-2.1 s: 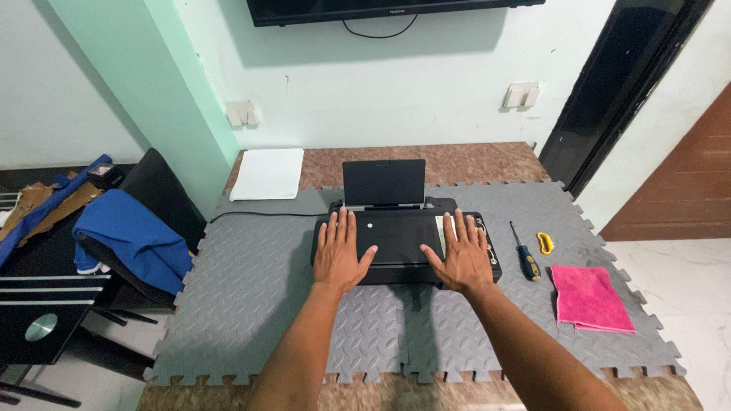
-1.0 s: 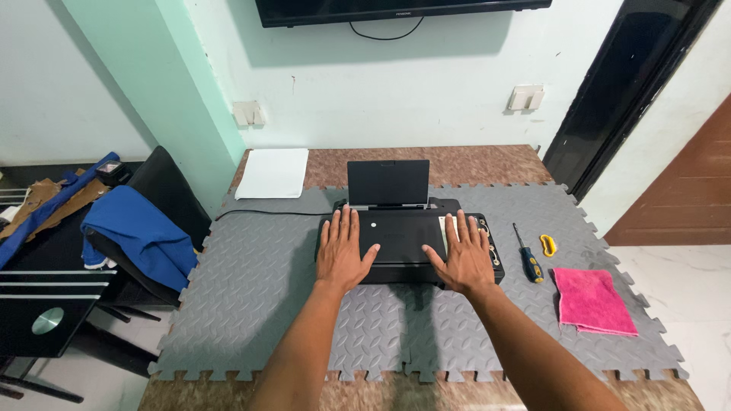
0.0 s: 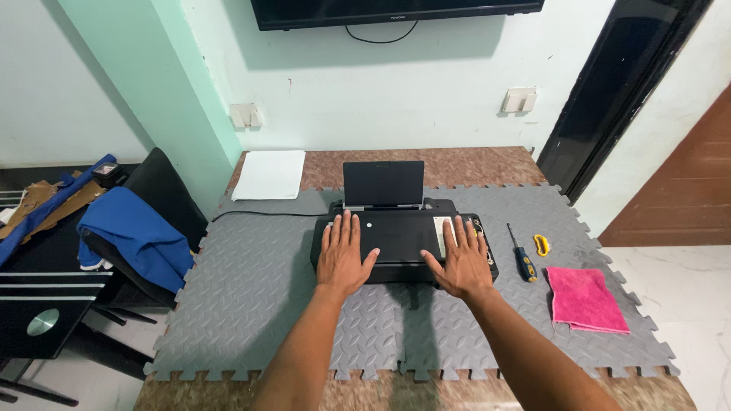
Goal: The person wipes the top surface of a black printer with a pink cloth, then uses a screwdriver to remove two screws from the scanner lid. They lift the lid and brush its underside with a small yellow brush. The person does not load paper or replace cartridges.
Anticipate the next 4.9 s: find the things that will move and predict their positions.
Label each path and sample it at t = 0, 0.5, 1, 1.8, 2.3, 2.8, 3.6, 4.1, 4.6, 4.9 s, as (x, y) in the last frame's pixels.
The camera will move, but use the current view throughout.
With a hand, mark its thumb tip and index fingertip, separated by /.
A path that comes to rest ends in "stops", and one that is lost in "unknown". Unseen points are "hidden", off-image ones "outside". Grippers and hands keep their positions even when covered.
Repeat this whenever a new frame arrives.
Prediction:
pink cloth: (585, 300) (585, 300) (585, 300) (585, 300) (579, 293) (575, 299) (519, 259) (477, 231) (389, 243) (375, 242)
left hand: (376, 249)/(352, 216) (391, 252)/(372, 219) (412, 259)/(395, 227) (472, 275)/(457, 246) (475, 273)/(458, 248) (458, 274)/(441, 251) (438, 259)/(426, 239) (412, 250)/(404, 242) (380, 216)/(400, 224) (375, 219)/(383, 223)
right hand: (424, 252)/(451, 219) (436, 258)/(461, 230) (463, 264)/(485, 244) (538, 296)/(561, 278) (543, 317)/(571, 299) (566, 315)/(566, 308) (530, 245)/(539, 242) (486, 219)/(495, 219) (394, 228)/(389, 232) (381, 227)/(381, 232)

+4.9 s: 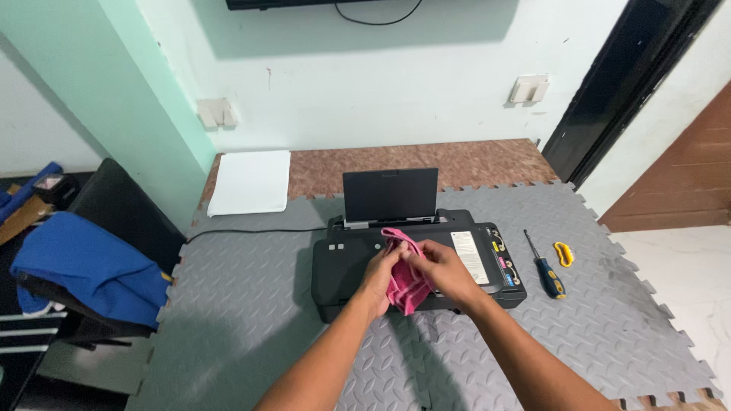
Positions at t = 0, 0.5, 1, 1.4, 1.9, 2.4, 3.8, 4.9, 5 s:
pink cloth: (405, 276) (388, 272) (392, 263) (402, 261) (403, 239) (400, 259) (399, 257) (406, 245) (406, 239)
left hand: (400, 243)/(408, 246) (397, 259)/(392, 242) (383, 228)/(388, 240) (393, 233)/(392, 234) (348, 219)/(356, 211) (368, 218)/(378, 208) (392, 221)/(394, 220) (384, 218)/(383, 222) (385, 216)/(379, 220)
right hand: (409, 255)/(408, 259) (386, 235)/(392, 248) (400, 226)/(397, 237) (404, 233)/(401, 234) (451, 214)/(443, 214) (424, 241)/(417, 247) (405, 231)/(397, 225) (419, 233)/(412, 234) (423, 226)/(413, 227)

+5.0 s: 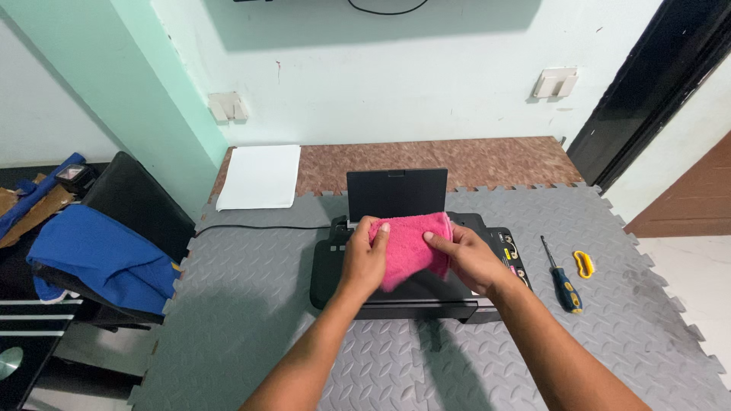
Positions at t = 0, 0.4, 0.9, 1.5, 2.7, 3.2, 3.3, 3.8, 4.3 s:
pink cloth: (409, 248) (421, 273) (434, 265) (483, 249) (470, 247) (473, 234) (473, 227) (476, 253) (465, 266)
left hand: (387, 222)/(382, 225) (396, 246)/(385, 249) (371, 254)/(363, 237) (357, 252)/(331, 232) stops
right hand: (428, 234)/(419, 233) (427, 252)/(435, 241) (388, 273)/(402, 243) (446, 241)/(462, 218) (442, 253)/(444, 226) (444, 235)/(451, 211) (447, 229)/(456, 206) (450, 269)/(455, 238) (437, 277)/(441, 247)

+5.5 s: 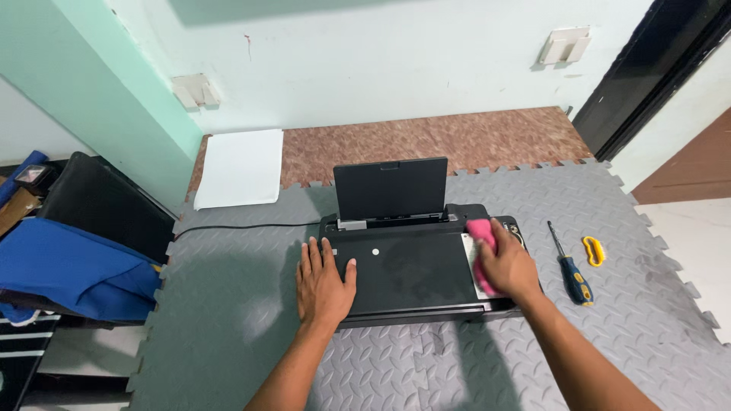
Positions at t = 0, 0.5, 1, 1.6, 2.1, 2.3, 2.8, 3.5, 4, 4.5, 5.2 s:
pink cloth: (484, 253) (473, 232) (444, 284) (495, 289) (478, 266) (459, 255) (412, 265) (385, 257) (463, 255) (469, 228) (439, 264)
right hand: (480, 240)/(495, 217) (469, 224)/(482, 205) (416, 303)/(415, 268) (486, 296)/(499, 262) (447, 266)/(453, 234) (421, 254)/(433, 223) (382, 273)/(384, 240) (350, 266)/(358, 232) (433, 253)/(447, 224) (452, 223)/(462, 199) (409, 271)/(416, 237)

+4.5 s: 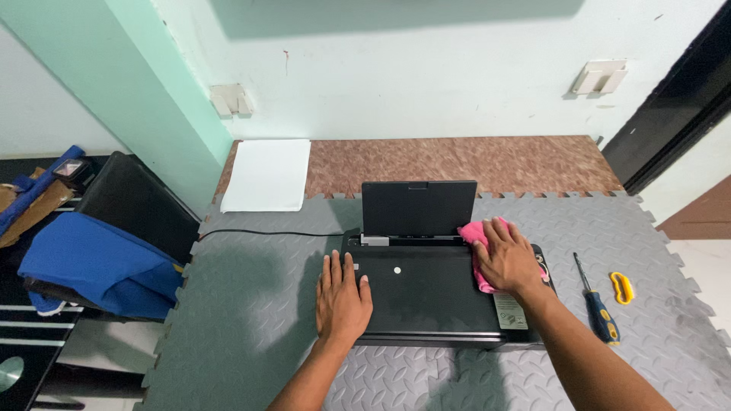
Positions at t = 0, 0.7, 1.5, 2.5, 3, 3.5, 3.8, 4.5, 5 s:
pink cloth: (493, 251) (462, 287) (393, 297) (339, 274) (368, 303) (415, 313) (374, 299) (367, 260) (367, 260)
left hand: (363, 278)/(344, 256) (360, 275)/(341, 253) (362, 274)/(357, 252) (337, 267)/(314, 252) (391, 312)/(372, 281) (441, 333)/(422, 292) (397, 307)/(370, 276) (375, 257)/(348, 235) (372, 258)/(348, 238)
right hand: (476, 245)/(488, 221) (431, 292)/(440, 258) (395, 278)/(396, 255) (468, 281)/(481, 251) stops

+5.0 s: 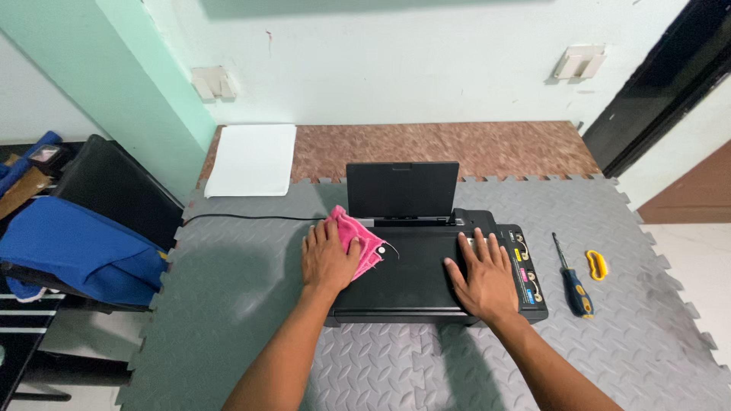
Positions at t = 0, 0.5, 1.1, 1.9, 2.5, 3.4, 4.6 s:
pink cloth: (352, 243) (352, 244) (340, 258) (325, 270) (294, 273) (274, 331) (265, 333)
left hand: (357, 241)/(333, 221) (362, 245)/(335, 220) (344, 260)/(317, 238) (305, 258)/(320, 260) (275, 248)/(259, 234) (258, 314)/(256, 290) (343, 267)/(323, 240)
right hand: (448, 264)/(465, 235) (448, 263)/(465, 235) (448, 264)/(465, 234) (447, 264)/(465, 235) (448, 264)/(465, 235) (449, 264)/(466, 234) (562, 262)/(582, 250)

